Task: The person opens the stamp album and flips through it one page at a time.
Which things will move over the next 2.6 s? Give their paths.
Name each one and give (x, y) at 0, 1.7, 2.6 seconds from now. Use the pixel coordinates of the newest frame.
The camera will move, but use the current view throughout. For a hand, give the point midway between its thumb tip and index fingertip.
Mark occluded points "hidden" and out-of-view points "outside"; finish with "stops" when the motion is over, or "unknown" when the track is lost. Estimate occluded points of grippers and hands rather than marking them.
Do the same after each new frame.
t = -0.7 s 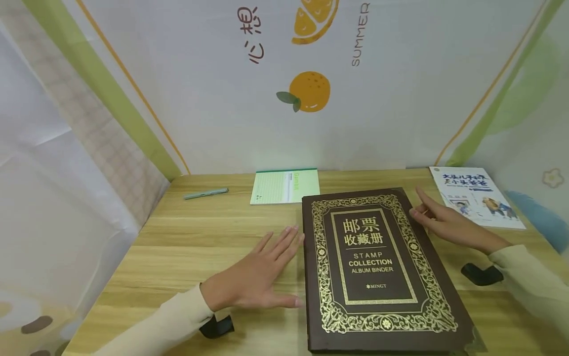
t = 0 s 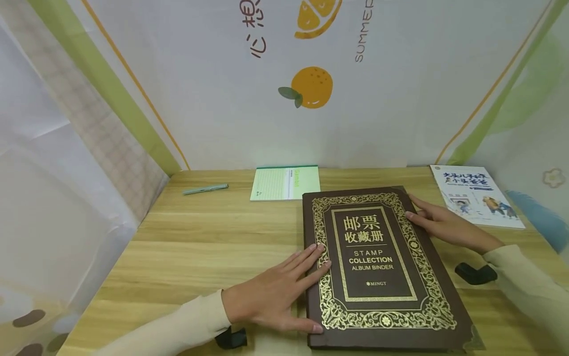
brown stamp album cover: (376, 263) (339, 241) hidden
left hand: (325, 296) (299, 297) unknown
right hand: (410, 202) (360, 154) unknown

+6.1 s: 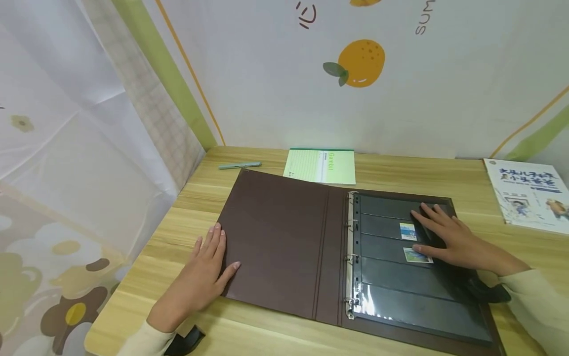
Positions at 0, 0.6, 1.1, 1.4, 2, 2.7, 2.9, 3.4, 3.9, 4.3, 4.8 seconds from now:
left hand: (229, 248) (238, 254) (242, 254) (246, 251) (307, 275) (312, 280) stops

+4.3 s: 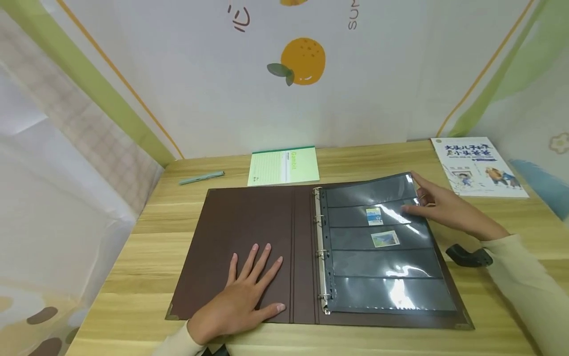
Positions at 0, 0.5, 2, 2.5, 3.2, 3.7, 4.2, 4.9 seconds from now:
black album page with blue and green landscape stamps: (380, 243) (385, 239) (352, 230) (336, 227) (319, 220) (306, 221) (292, 223) (281, 230)
right hand: (408, 187) (412, 179) (354, 161) (342, 192) (324, 197) (317, 200) (324, 199) (381, 209)

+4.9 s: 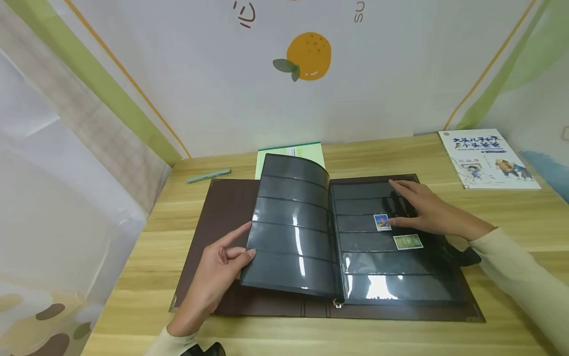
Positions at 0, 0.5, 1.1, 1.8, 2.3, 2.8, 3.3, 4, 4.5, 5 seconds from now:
black album page with blue and green landscape stamps: (290, 225) (289, 234) (276, 237) stops
black album page with blue portrait stamp and green stamp: (394, 240) (394, 240) (394, 240) (394, 240) (394, 240) (394, 240) (390, 239) (392, 238) (396, 233) (389, 224)
left hand: (252, 240) (246, 247) (227, 249) (235, 257) (261, 256) (298, 264) unknown
right hand: (389, 204) (395, 216) (396, 216) unknown

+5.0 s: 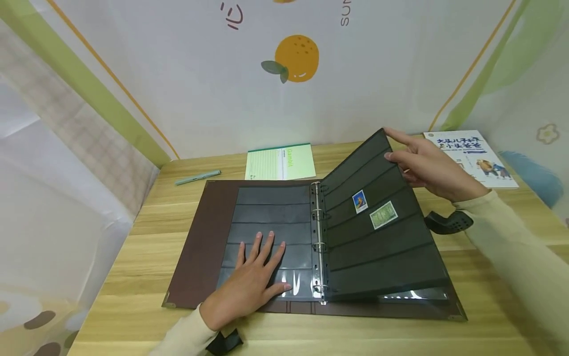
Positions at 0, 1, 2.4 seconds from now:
black album page with blue portrait stamp and green stamp: (378, 223) (323, 216) hidden
right hand: (385, 137) (317, 127) unknown

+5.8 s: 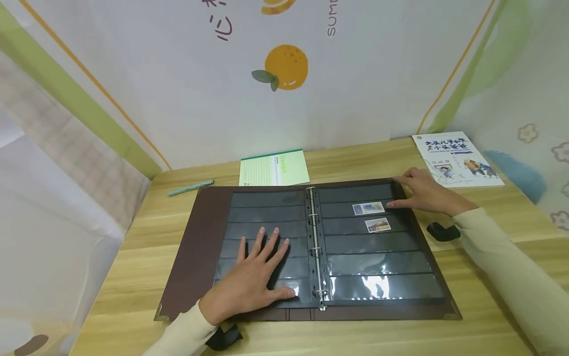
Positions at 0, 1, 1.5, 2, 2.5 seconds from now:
right hand: (392, 192) (394, 187) (398, 181) (402, 176) unknown

